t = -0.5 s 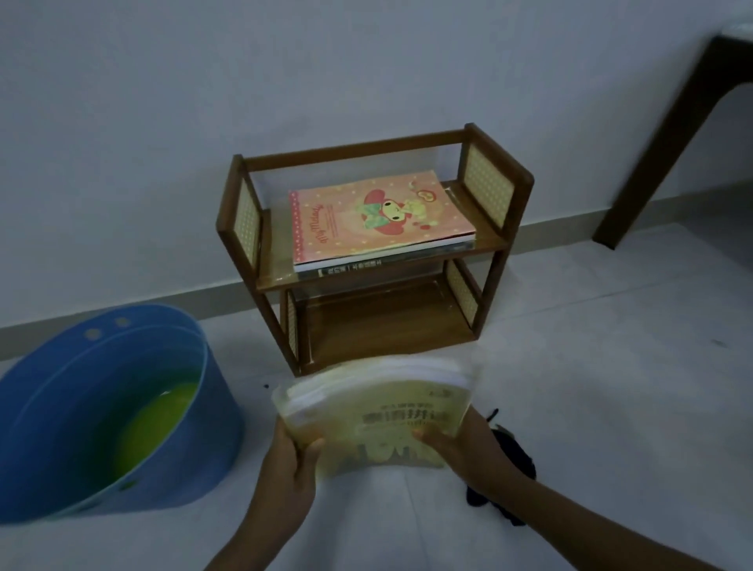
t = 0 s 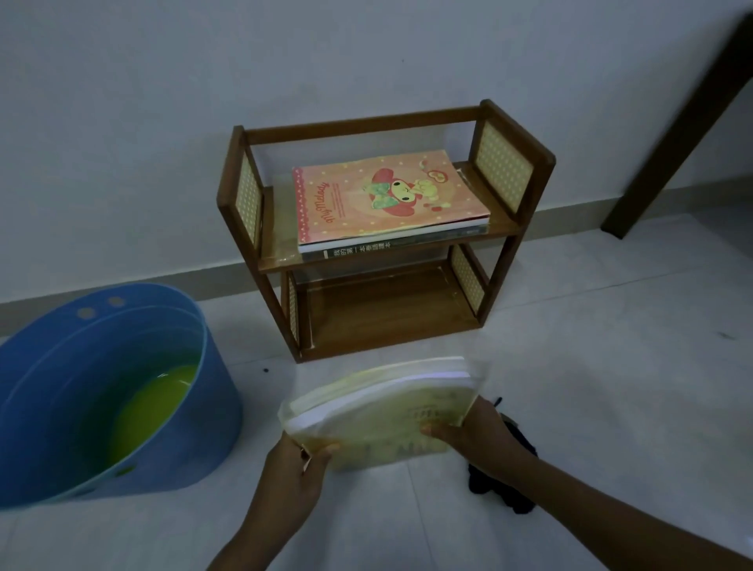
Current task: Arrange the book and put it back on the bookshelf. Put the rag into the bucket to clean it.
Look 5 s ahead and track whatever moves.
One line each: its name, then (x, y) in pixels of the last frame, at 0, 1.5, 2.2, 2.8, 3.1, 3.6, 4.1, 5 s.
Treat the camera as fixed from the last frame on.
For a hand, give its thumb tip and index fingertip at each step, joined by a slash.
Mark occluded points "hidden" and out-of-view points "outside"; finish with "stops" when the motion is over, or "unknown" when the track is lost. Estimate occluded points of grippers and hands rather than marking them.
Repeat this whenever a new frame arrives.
yellow and white books in plastic covers: (382, 414) (380, 423) (381, 318) (384, 304) stops
dark navy rag: (504, 478) (504, 478) (504, 478) (504, 478) (504, 478) (501, 474) (484, 460) (160, 431)
left hand: (339, 442)/(330, 416) (328, 452)/(319, 427) (339, 331)/(330, 342) (345, 372)/(315, 309) (328, 342)/(303, 305) (389, 379)/(358, 345) (427, 449)/(418, 422) (72, 446)/(74, 335)
right hand: (424, 425)/(425, 401) (462, 421)/(461, 393) (436, 315)/(439, 301) (441, 346)/(445, 299) (439, 331)/(448, 310) (491, 435)/(522, 424) (490, 459)/(496, 439) (101, 364)/(95, 370)

